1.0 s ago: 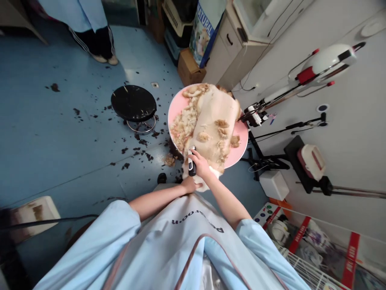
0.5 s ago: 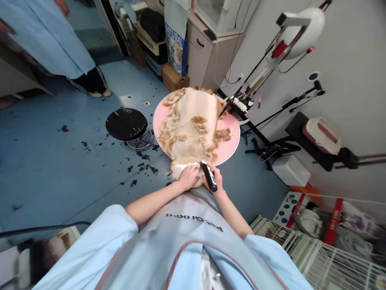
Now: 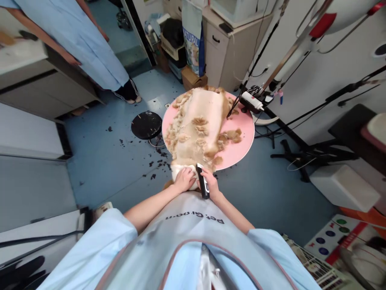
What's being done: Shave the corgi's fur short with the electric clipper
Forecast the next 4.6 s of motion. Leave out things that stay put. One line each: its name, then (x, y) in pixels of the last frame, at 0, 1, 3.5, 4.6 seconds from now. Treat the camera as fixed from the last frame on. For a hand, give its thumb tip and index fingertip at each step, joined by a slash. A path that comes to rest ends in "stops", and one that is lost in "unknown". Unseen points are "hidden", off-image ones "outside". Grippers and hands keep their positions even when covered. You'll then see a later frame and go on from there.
black electric clipper: (203, 181) (205, 160) (185, 162) (189, 167)
right hand: (198, 178)/(199, 171) (205, 158)/(202, 152) (185, 161)/(183, 158) (190, 169)/(186, 162)

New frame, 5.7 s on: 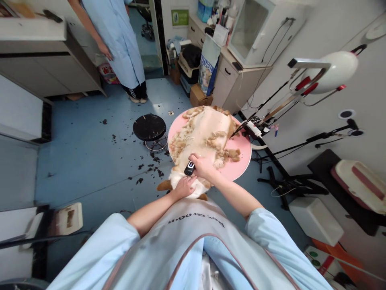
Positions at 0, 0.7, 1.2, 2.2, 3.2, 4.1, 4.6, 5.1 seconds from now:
black electric clipper: (192, 164) (188, 170) (190, 161) (192, 126) (201, 117) (213, 111) (205, 147) (215, 131)
left hand: (193, 186)/(196, 177) (193, 185)/(194, 179) (196, 176)/(196, 170) (200, 171)/(204, 162) (201, 172)/(204, 164) (201, 164)/(204, 158) (202, 161)/(202, 160) (201, 160)/(201, 161)

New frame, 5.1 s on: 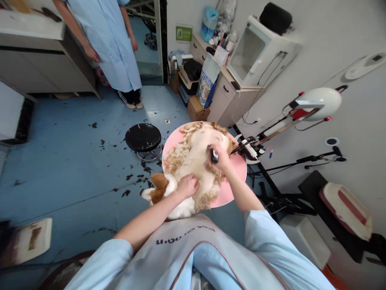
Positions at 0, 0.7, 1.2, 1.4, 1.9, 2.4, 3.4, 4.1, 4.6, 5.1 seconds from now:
black electric clipper: (213, 155) (215, 175) (214, 190) (221, 177) (227, 193) (221, 206) (218, 211) (229, 212) (231, 212) (240, 212)
tan and white corgi: (194, 168) (200, 166) (205, 169) (206, 170) (210, 171) (213, 175) (209, 176) (209, 176) (217, 174) (222, 174)
left hand: (197, 183)/(196, 184) (197, 181)/(196, 184) (201, 179)/(198, 180) (202, 179)/(198, 179) (201, 186)/(197, 174) (200, 198)/(200, 190) unknown
right hand: (211, 161)/(207, 151) (214, 175)/(211, 166) (212, 185)/(213, 177) (217, 179)/(217, 172) (221, 194)/(225, 187) (214, 206)/(215, 198) (213, 213)/(216, 206) (226, 213)/(227, 207) (229, 213)/(228, 209) (235, 213)/(236, 204)

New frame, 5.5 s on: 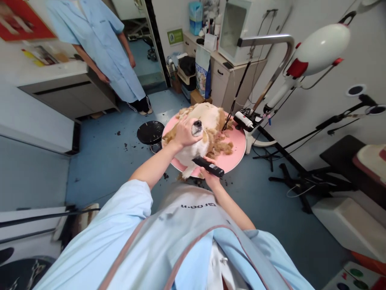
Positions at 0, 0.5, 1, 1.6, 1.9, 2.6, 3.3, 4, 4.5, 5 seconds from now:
black electric clipper: (209, 167) (202, 168) (199, 166) (185, 164) (180, 162) (177, 166) stops
tan and white corgi: (198, 134) (195, 135) (191, 133) (186, 130) (181, 130) stops
left hand: (201, 134)/(199, 122) (193, 131)/(190, 118) (184, 124)/(178, 115) (190, 123)/(188, 110) (191, 125)/(190, 112) (190, 130)/(191, 115) (190, 132)/(191, 117) (195, 133)/(197, 119) stops
right hand: (201, 167)/(206, 161) (194, 169)/(200, 162) (191, 167)/(196, 160) (179, 163)/(184, 158) (175, 161)/(182, 158) (172, 162)/(179, 160) (173, 164)/(180, 161) stops

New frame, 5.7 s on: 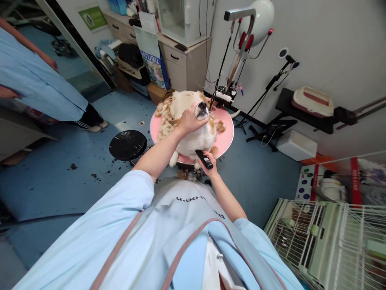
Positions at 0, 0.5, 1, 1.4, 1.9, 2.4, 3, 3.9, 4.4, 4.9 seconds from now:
black electric clipper: (204, 160) (205, 159) (204, 160) (203, 163) (198, 162) (195, 162) (195, 160) (190, 157) (186, 156) (186, 159)
tan and white corgi: (194, 126) (194, 126) (195, 126) (195, 127) (195, 128) (196, 127) (193, 123) (187, 121) stops
left hand: (207, 119)/(203, 105) (207, 119)/(203, 106) (208, 119)/(203, 105) (208, 120)/(204, 106) (209, 120)/(205, 106) (208, 121)/(205, 107) (213, 121)/(212, 109) stops
right hand: (199, 161)/(203, 155) (200, 160)/(203, 154) (199, 161)/(203, 156) (197, 163)/(202, 157) (192, 162)/(197, 158) (189, 161)/(195, 157) (191, 161)/(193, 154) (186, 161)/(188, 152) (184, 159)/(183, 152) (185, 161)/(183, 155)

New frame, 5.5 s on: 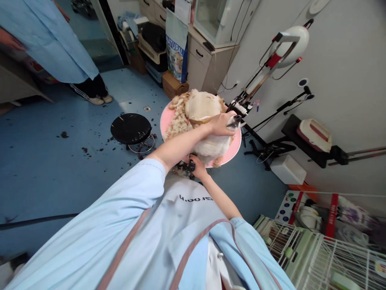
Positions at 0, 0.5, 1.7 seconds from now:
black electric clipper: (192, 164) (197, 167) (204, 169)
right hand: (190, 166)/(189, 159) (194, 169)/(194, 162) (201, 171)/(202, 165)

